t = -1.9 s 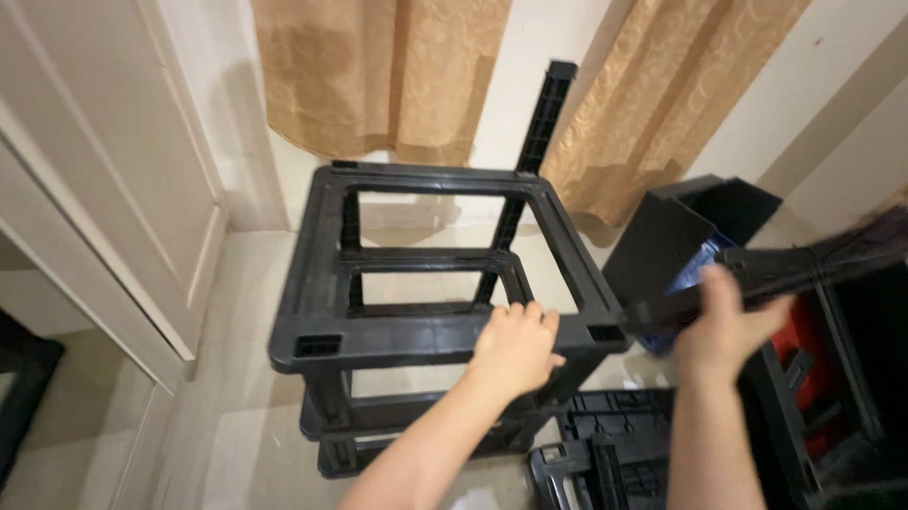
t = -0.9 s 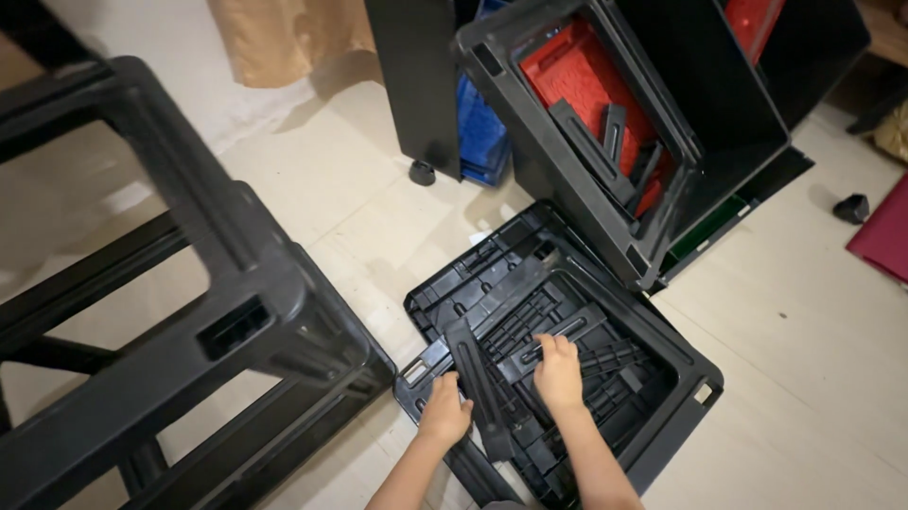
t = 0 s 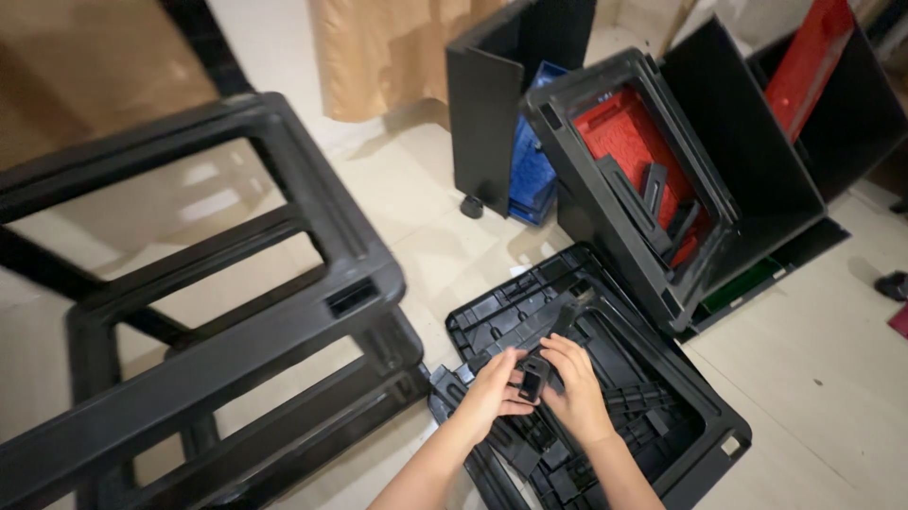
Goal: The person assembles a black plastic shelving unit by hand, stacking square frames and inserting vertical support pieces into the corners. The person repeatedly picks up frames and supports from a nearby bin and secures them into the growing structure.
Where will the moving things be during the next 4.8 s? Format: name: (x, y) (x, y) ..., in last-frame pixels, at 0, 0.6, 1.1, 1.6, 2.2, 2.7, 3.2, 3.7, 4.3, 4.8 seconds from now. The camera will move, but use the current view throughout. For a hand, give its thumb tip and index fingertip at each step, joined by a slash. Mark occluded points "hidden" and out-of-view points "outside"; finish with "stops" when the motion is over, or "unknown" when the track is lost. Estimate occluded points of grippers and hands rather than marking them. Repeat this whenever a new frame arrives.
black plastic support post: (546, 351) (456, 335) (252, 249) (224, 256) (187, 311) (177, 256) (160, 317) (171, 303) (156, 301) (197, 321)
left hand: (510, 355)/(525, 360) (449, 378)/(453, 314) (337, 380)/(311, 316) (337, 381)/(312, 324) (337, 385)/(311, 340) (336, 388)/(309, 343) (334, 383)/(306, 344) (333, 384)/(306, 346) (333, 385)/(303, 349) (309, 402)/(286, 332)
right hand: (545, 385)/(543, 352) (512, 243)/(533, 198) (354, 186)/(409, 138) (345, 201)/(403, 142) (337, 231)/(394, 185) (335, 215)/(369, 180) (325, 224)/(376, 160) (330, 231)/(380, 166) (326, 231)/(369, 172) (335, 219)/(395, 160)

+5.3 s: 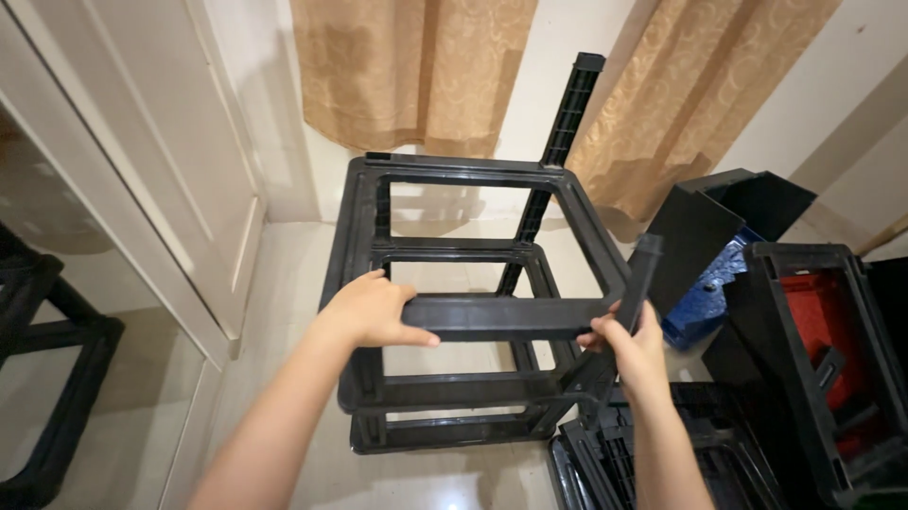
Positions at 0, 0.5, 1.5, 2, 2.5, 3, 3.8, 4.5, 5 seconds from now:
black plastic support post: (624, 323) (662, 265) (668, 281) (652, 278) (643, 293) (648, 293) (654, 306) (634, 291) (635, 294)
left hand: (433, 350)/(406, 302) (550, 312)/(507, 335) (583, 322)/(562, 338) stops
right hand: (605, 316)/(619, 304) (640, 256)/(654, 250) (628, 277)/(647, 272) (608, 291)/(627, 274) (603, 303)/(618, 290) (604, 307)/(623, 291) (606, 317)/(622, 301) (595, 307)/(607, 291) (597, 313)/(610, 291)

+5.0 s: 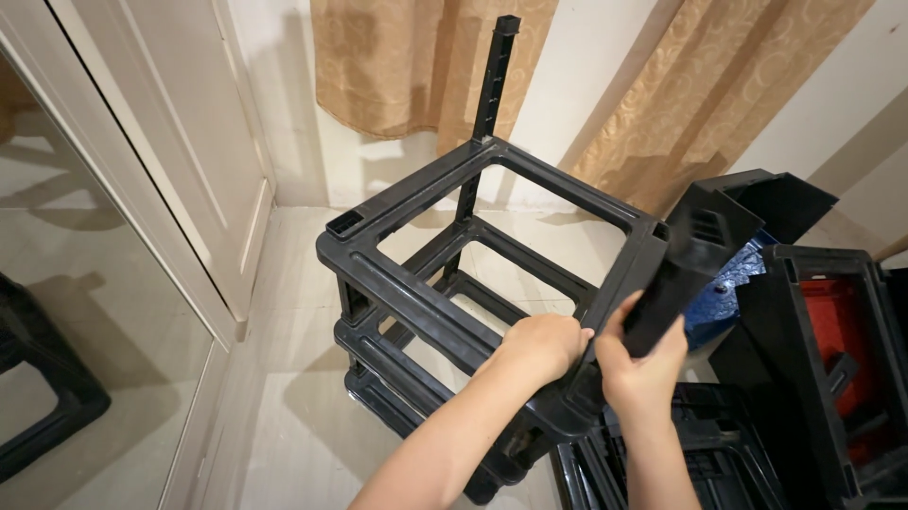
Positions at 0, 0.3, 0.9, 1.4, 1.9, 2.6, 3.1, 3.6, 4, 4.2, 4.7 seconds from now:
black plastic support post: hidden hidden hidden hidden hidden hidden (600, 486) (600, 486) (578, 479) (629, 444) (777, 338)
black plastic support post: (655, 309) (651, 314) (671, 324) (687, 327) (688, 342) (690, 325) (663, 410) (642, 494) (620, 471) stops
left hand: (591, 333)/(566, 348) (588, 332)/(564, 349) (609, 274)/(637, 267) (712, 350)/(697, 295) (569, 344)/(550, 358) (571, 341)/(551, 355) (604, 372)/(597, 311) (601, 336)/(594, 282) (605, 327)/(595, 271) (629, 324)/(597, 274) (582, 313)/(560, 331)
right hand: (613, 326)/(629, 304) (607, 323)/(625, 305) (611, 332)/(634, 315) (609, 327)/(662, 301) (613, 348)/(636, 330) (623, 323)/(643, 308) (624, 429)/(656, 428) (608, 475)/(618, 456) (554, 489)/(574, 461) (608, 441)/(615, 420) (798, 313)/(767, 281)

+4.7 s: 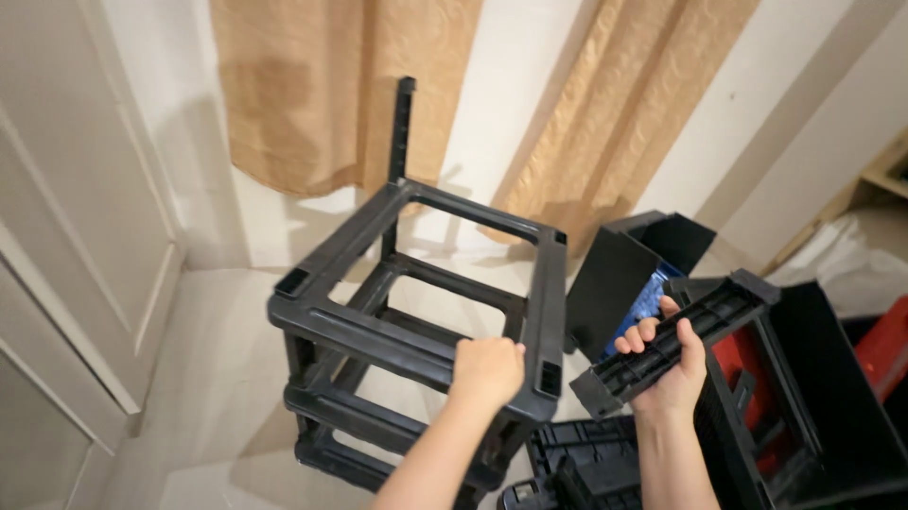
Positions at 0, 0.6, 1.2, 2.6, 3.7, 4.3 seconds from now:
black plastic support post: (674, 344) (614, 301) (592, 306) (601, 312) stops
left hand: (525, 345)/(508, 365) (523, 349)/(508, 368) (522, 350)/(507, 370) (518, 350)/(507, 368) (576, 418)/(574, 403) (581, 413)/(579, 393)
right hand: (691, 322)/(665, 298) (584, 297)/(598, 281) (568, 316)/(579, 301) (569, 327)/(573, 322) (573, 338)/(569, 339) (579, 339)/(571, 338)

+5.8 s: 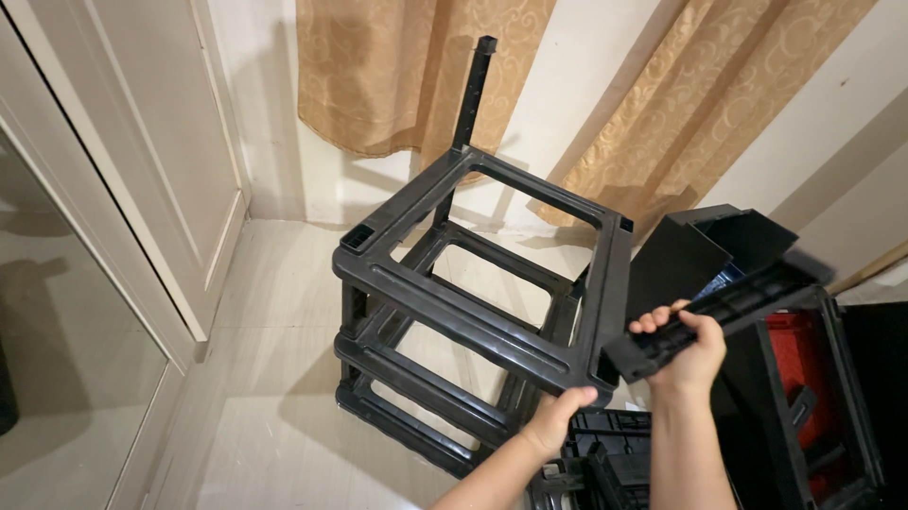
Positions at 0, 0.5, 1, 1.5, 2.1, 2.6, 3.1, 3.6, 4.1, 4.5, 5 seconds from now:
black plastic support post: (717, 315) (708, 326) (723, 313) (653, 440) (677, 502) outside outside outside hidden hidden hidden
black plastic support post: hidden hidden hidden outside outside outside outside (739, 478) (808, 318) (740, 297) (728, 293)
left hand: (586, 392)/(596, 383) (577, 383)/(589, 386) (584, 392)/(592, 392) (536, 401)/(543, 391) outside outside outside/(680, 509) (714, 486)/(689, 436) (628, 398)/(622, 323) (587, 407)/(578, 339) (587, 408)/(575, 344)
right hand: (685, 315)/(678, 308) (700, 319)/(685, 316) (690, 315)/(677, 314) (622, 460)/(643, 464) outside outside outside outside/(706, 504) (763, 305)/(755, 305) (712, 281)/(702, 286) (684, 286)/(682, 289)

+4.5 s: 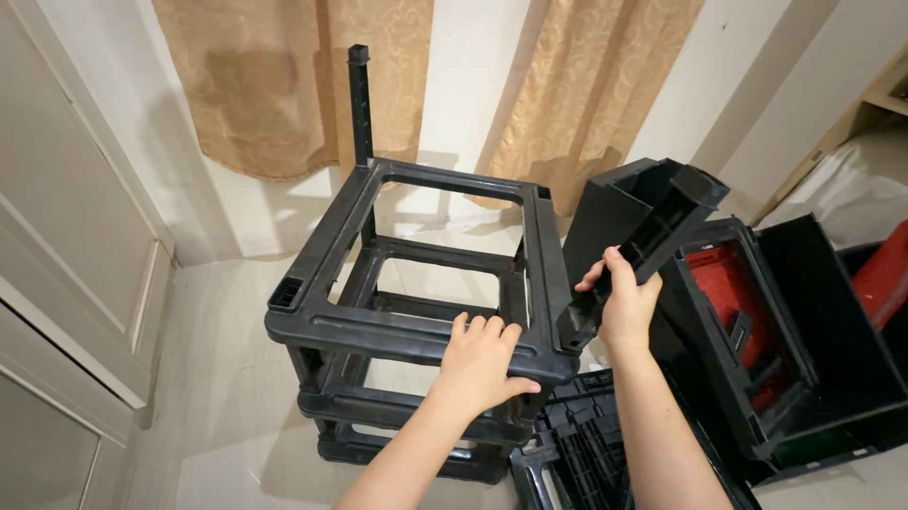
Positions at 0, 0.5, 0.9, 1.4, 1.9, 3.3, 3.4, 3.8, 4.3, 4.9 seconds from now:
black plastic support post: (641, 258) (630, 257) (625, 257) (626, 253) (613, 253) (618, 262) (621, 265) (631, 268) (631, 262) (629, 260)
left hand: (534, 392)/(514, 330) (535, 393)/(513, 335) (535, 393)/(513, 335) (537, 395)/(514, 337) (536, 395)/(512, 340) (580, 392)/(569, 380) (577, 387)/(573, 366) (574, 388)/(573, 378) (579, 387)/(578, 374) (581, 376)/(577, 364)
right hand: (614, 250)/(608, 255) (592, 259)/(591, 262) (595, 255)/(593, 258) (593, 254)/(591, 258) (583, 257)/(582, 262) (585, 274)/(581, 280) (584, 276)/(579, 283) (587, 287)/(584, 288) (591, 288)/(584, 288) (592, 279)/(586, 282)

